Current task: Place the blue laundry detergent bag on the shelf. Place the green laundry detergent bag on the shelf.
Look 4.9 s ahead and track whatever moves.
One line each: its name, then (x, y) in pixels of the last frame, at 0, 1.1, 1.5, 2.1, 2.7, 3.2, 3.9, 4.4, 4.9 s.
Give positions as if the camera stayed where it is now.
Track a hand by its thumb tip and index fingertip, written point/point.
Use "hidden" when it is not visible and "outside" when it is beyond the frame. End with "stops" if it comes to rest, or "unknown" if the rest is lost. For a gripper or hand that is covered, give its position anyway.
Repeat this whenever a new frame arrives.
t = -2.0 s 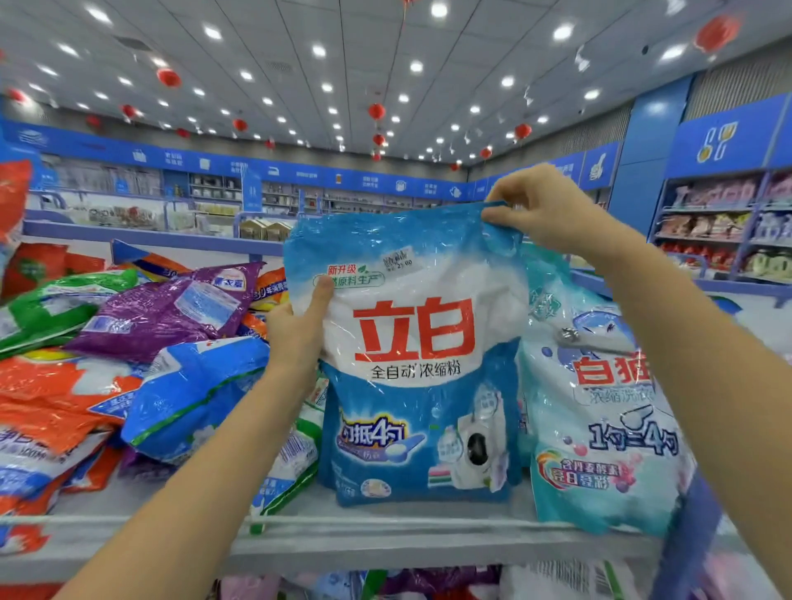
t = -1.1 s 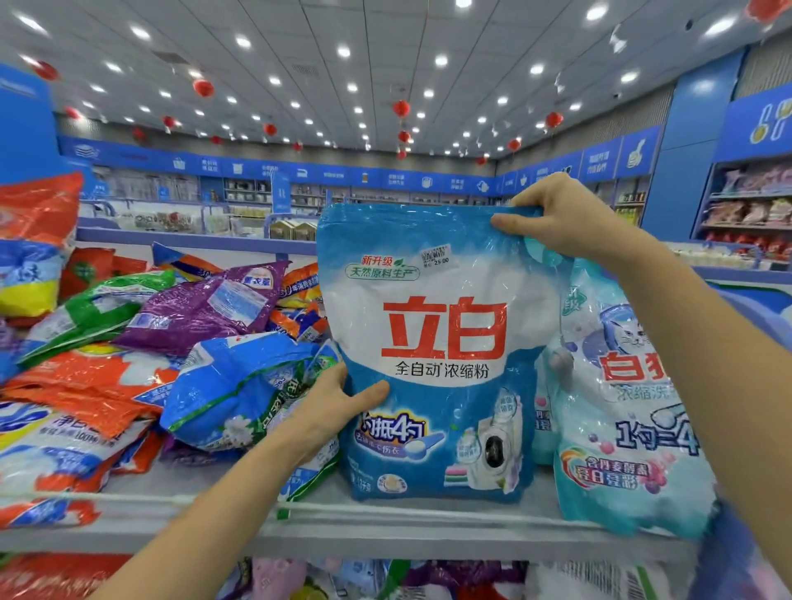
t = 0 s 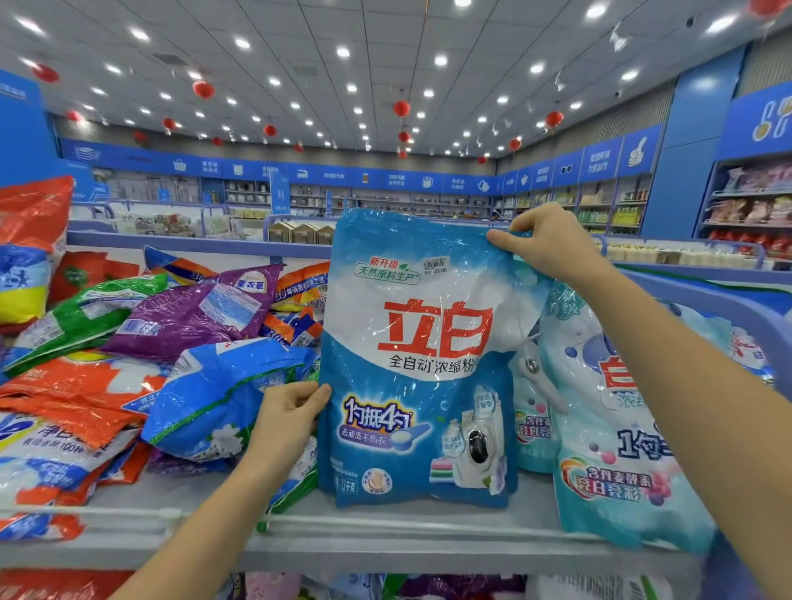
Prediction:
teal and white Liby detergent bag: (427, 359) (429, 345) (345, 304) stops
green and white Ariel detergent bag: (301, 470) (301, 470) (301, 470) (292, 400) (328, 372) (334, 402) (371, 428) (374, 436) (385, 412)
blue Diao detergent bag: (220, 396) (220, 396) (236, 381) (203, 390) (196, 395) (174, 406) stops
left hand: (327, 386)/(343, 399) (463, 443)/(446, 372) (281, 414)/(276, 353) (188, 400)/(159, 339) (199, 404)/(181, 327) (332, 339)/(353, 331) (436, 369)/(423, 302) (347, 402)/(333, 381) (371, 453)/(374, 399)
right hand: (485, 228)/(504, 246) (451, 232)/(478, 220) (314, 432)/(325, 416) (268, 475)/(283, 435) (395, 339)/(378, 337) (400, 361)/(393, 353) (440, 339)/(437, 335) (436, 340)/(450, 318) (349, 311)/(378, 331)

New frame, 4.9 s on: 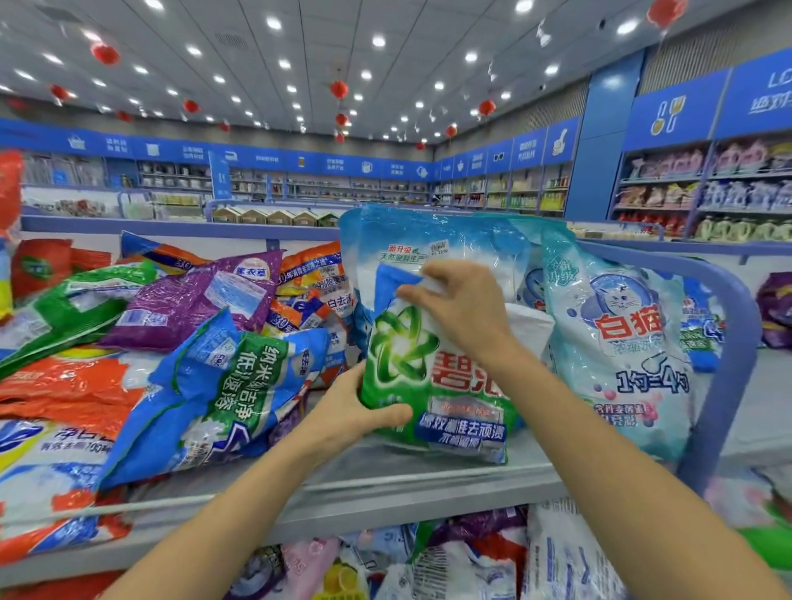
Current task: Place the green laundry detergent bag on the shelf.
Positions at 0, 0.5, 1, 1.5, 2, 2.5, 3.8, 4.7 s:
green and white Ariel detergent bag: (448, 371) (487, 358) outside outside outside outside (760, 321) outside
left hand: (424, 414)/(408, 368) (456, 396)/(450, 355) outside/(743, 430) outside outside outside (721, 331)/(693, 325) outside
right hand: (390, 286)/(420, 303) (473, 241)/(501, 254) (770, 255)/outside outside outside outside (781, 324)/(764, 309) outside

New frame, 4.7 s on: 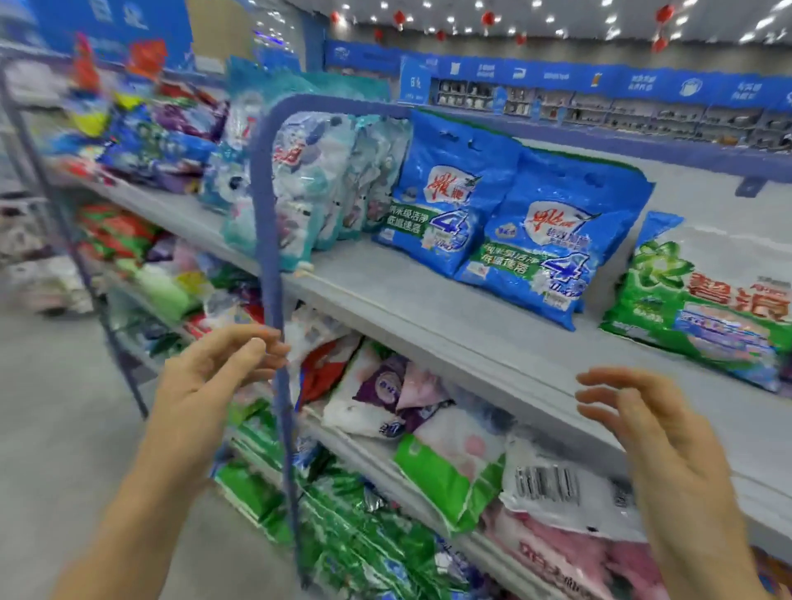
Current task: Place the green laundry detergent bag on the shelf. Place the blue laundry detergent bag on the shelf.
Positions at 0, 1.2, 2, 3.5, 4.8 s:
blue Diao detergent bag: (155, 146) (155, 146) (155, 146) (136, 214) (469, 225)
left hand: (272, 333)/(287, 337) outside (56, 145)/(56, 144) (26, 140)/(88, 163) (426, 74)/(386, 111)
right hand: (635, 400)/(581, 375) (54, 234)/(56, 243) (110, 115)/(121, 106) (118, 107)/(126, 98) (508, 170)/(499, 249)

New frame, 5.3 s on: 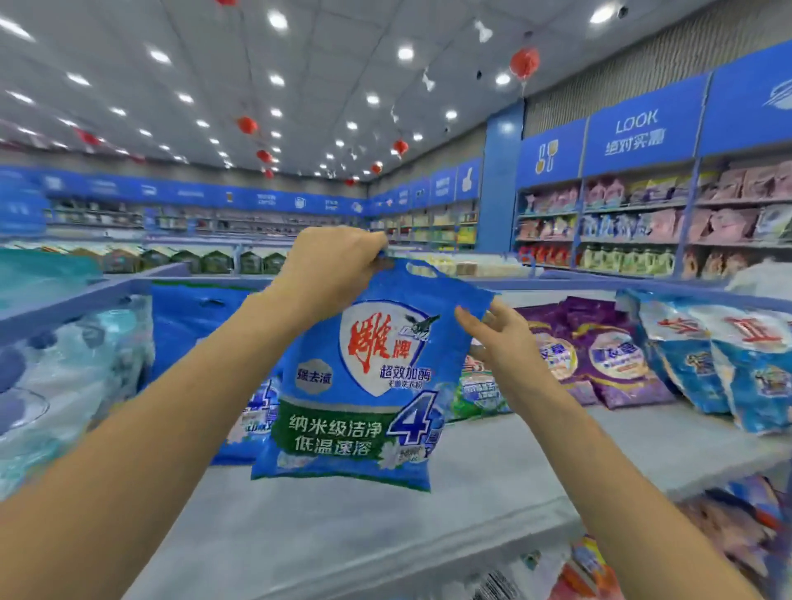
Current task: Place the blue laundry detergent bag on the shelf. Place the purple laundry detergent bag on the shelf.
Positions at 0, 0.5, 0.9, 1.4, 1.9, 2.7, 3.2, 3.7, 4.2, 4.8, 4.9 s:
blue Diao detergent bag: (369, 371) (349, 388) (338, 393) (216, 391) (223, 395) (216, 391) (216, 391) hidden hidden hidden hidden
left hand: (392, 248)/(371, 245) (274, 331)/(228, 319) (299, 389)/(271, 411) (143, 364)/(115, 394) (121, 382)/(104, 396) outside/(45, 574) unknown
right hand: (454, 311)/(452, 297) (393, 291)/(386, 306) (381, 289)/(374, 301) (245, 383)/(263, 385) (273, 378)/(280, 372) (286, 489)/(265, 479) outside unknown

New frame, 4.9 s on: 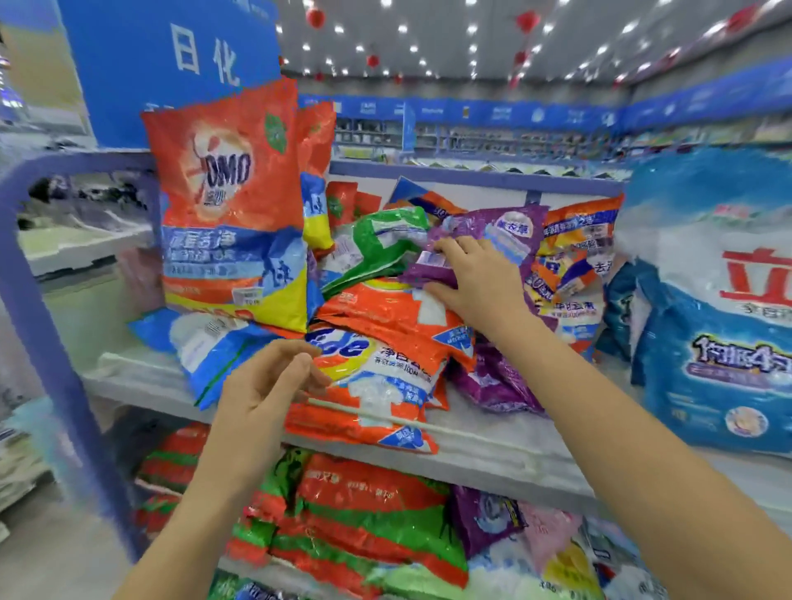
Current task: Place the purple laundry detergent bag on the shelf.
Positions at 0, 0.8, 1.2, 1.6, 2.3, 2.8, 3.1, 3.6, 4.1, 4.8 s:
purple lavender detergent bag: (489, 245) (581, 308) (608, 269) (616, 297) (594, 281) (607, 312) (628, 332) (670, 306) outside hidden
left hand: (309, 354)/(325, 358) (504, 289)/(557, 293) (576, 215)/(576, 220) (594, 238)/(586, 233) (554, 205)/(567, 223) (584, 226)/(584, 248) (628, 261)/(609, 267) (655, 372)/(627, 340) outside unknown
right hand: (423, 282)/(438, 239) (709, 300)/(649, 278) outside (747, 241)/(747, 234) (671, 300)/(660, 292) (781, 216)/outside (611, 201)/(630, 213) (673, 145)/(676, 157) outside unknown

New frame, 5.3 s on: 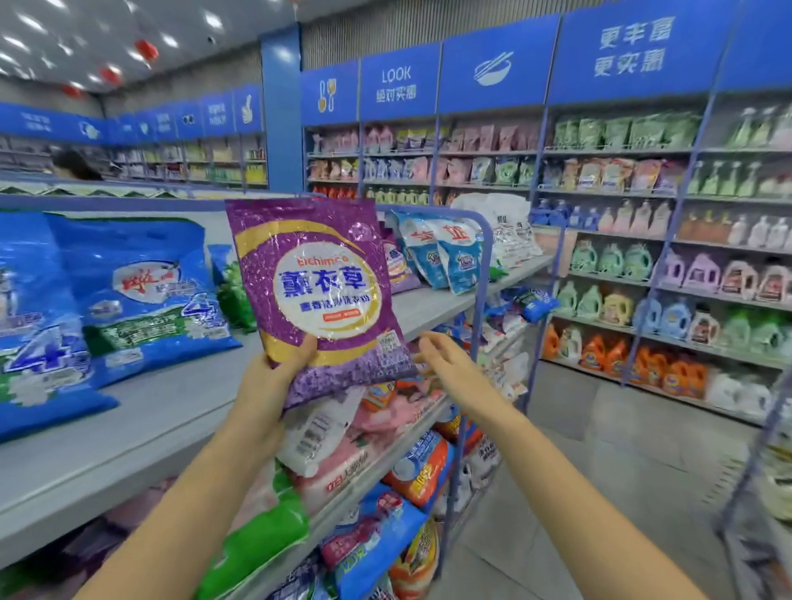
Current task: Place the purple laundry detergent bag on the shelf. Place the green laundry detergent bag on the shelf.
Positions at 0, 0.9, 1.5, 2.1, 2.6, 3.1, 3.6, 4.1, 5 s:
purple lavender detergent bag: (322, 297) (395, 257) (384, 270) (399, 264) stops
green and white Ariel detergent bag: hidden (495, 265) (495, 265) (495, 265) (495, 265) (495, 265) (499, 260) (529, 250) (525, 253)
left hand: (318, 339)/(316, 330) (403, 269)/(389, 268) (393, 281)/(373, 280) (397, 272)/(366, 269) (418, 276)/(420, 272) (441, 287)/(451, 284) (476, 283)/(481, 281) (522, 283)/(516, 281) (516, 240)/(520, 241)
right hand: (417, 336)/(415, 331) (426, 264)/(423, 260) (415, 276)/(416, 263) (437, 266)/(430, 252) (514, 262)/(511, 257) (494, 285)/(490, 266) (499, 254)/(495, 252) (522, 224)/(520, 223) (515, 250)/(513, 246)

